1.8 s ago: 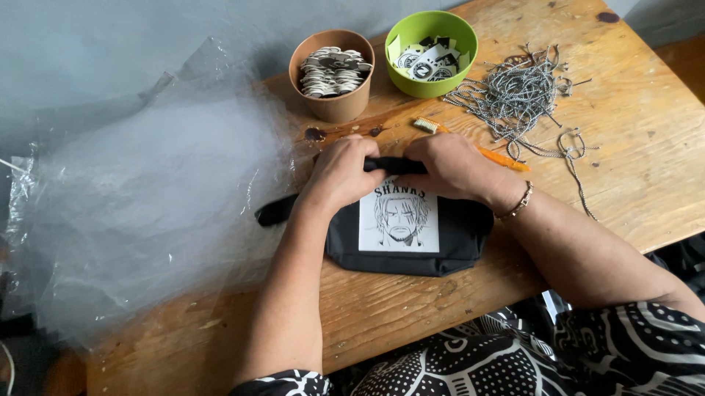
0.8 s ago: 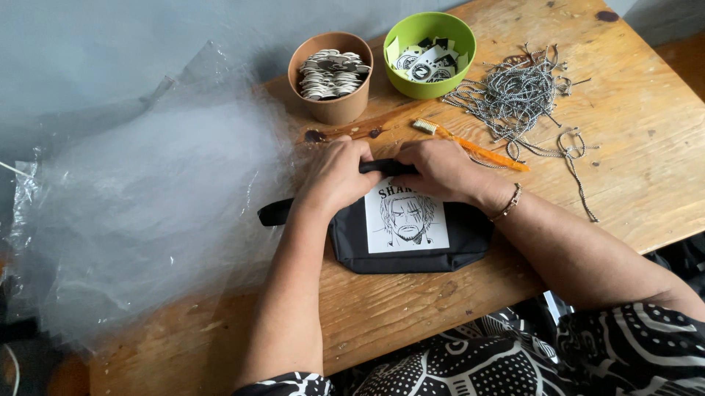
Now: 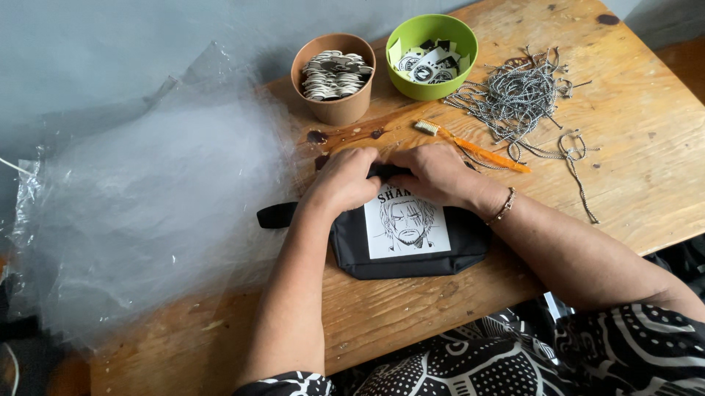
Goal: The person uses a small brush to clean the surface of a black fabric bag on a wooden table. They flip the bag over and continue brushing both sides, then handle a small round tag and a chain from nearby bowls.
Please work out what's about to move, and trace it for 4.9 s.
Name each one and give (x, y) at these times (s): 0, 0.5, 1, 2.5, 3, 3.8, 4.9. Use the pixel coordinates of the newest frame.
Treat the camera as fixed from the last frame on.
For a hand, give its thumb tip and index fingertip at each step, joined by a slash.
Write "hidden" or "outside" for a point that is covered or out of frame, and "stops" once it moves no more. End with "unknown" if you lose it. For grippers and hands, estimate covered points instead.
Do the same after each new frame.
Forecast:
black fabric pouch with white printed patch: (409, 222) (405, 221) (402, 214) (401, 211) stops
left hand: (380, 180)/(378, 168) (377, 175)/(374, 161) (375, 160)/(363, 158) (374, 167)/(360, 158) (380, 165)/(382, 136) (408, 181)/(399, 141) (416, 177)/(391, 141)
right hand: (391, 179)/(399, 179) (388, 178)/(398, 172) (393, 163)/(403, 161) (406, 161)/(414, 146) (400, 166)/(409, 151) (376, 171)/(379, 131) (342, 63)/(356, 57)

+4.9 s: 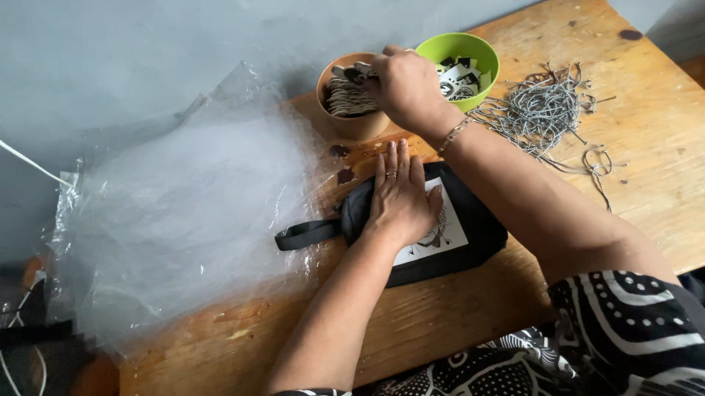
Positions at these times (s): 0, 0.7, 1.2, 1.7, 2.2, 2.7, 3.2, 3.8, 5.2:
round skull-and-crossbones tag: (361, 74) (426, 169) (423, 186) (413, 214) (411, 211) (411, 211) (411, 211) (412, 190) (433, 169)
black-and-white tag cord: hidden hidden hidden hidden hidden (477, 119) (469, 131) (468, 165) (435, 155)
left hand: (438, 191)/(413, 155) (439, 178)/(438, 165) (424, 173)/(420, 175) (419, 209)/(419, 192) (419, 202)/(414, 190) (418, 200)/(414, 189) (417, 201)/(414, 189) (422, 174)/(417, 166) (425, 163)/(430, 148)
right hand: (367, 80)/(380, 75) (442, 162)/(440, 175) (442, 189)/(441, 185) (425, 187)/(426, 182) (493, 127)/(497, 126) (486, 115)/(489, 110) (473, 132)/(479, 123) (480, 155)/(472, 152) (445, 159)/(447, 158)

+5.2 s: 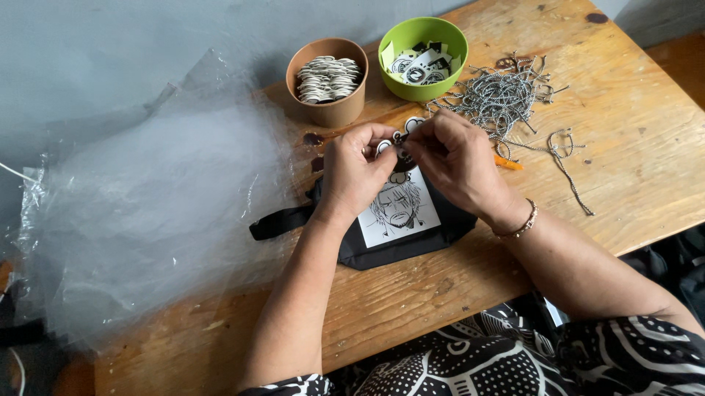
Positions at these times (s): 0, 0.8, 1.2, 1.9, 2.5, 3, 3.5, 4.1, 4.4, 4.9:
black-and-white tag cord: (401, 139) (404, 136) (406, 138) (408, 140) (410, 139) (415, 130) (407, 134) (405, 141) stops
left hand: (393, 148)/(398, 133) (394, 146)/(401, 132) (397, 149)/(406, 139) (401, 146)/(412, 137) (400, 148)/(409, 137) (404, 146)/(412, 132) (391, 144)/(399, 135) stops

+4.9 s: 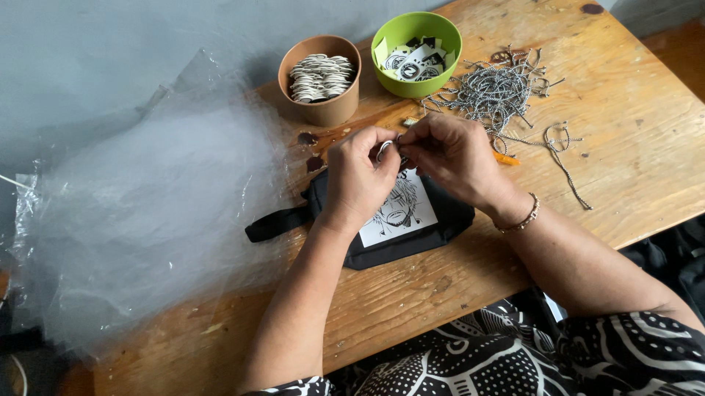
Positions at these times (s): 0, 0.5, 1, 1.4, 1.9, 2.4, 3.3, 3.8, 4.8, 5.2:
round skull-and-crossbones tag: (398, 155) (402, 157) (403, 161) (401, 169) (405, 170) (405, 176) (407, 178) (407, 178) (405, 163) (407, 161)
black-and-white tag cord: (398, 143) (405, 141) (406, 141) (410, 143) (412, 141) (407, 146) (408, 148) (407, 147) (405, 138) (409, 135)
left hand: (390, 143)/(396, 137) (395, 146)/(400, 141) (405, 143)/(405, 145) (414, 151)/(410, 141) (402, 134)/(410, 139) (403, 149)/(408, 150) (403, 153)/(408, 154) (404, 152)/(409, 157) (400, 143)/(406, 134) (403, 138)/(408, 131)

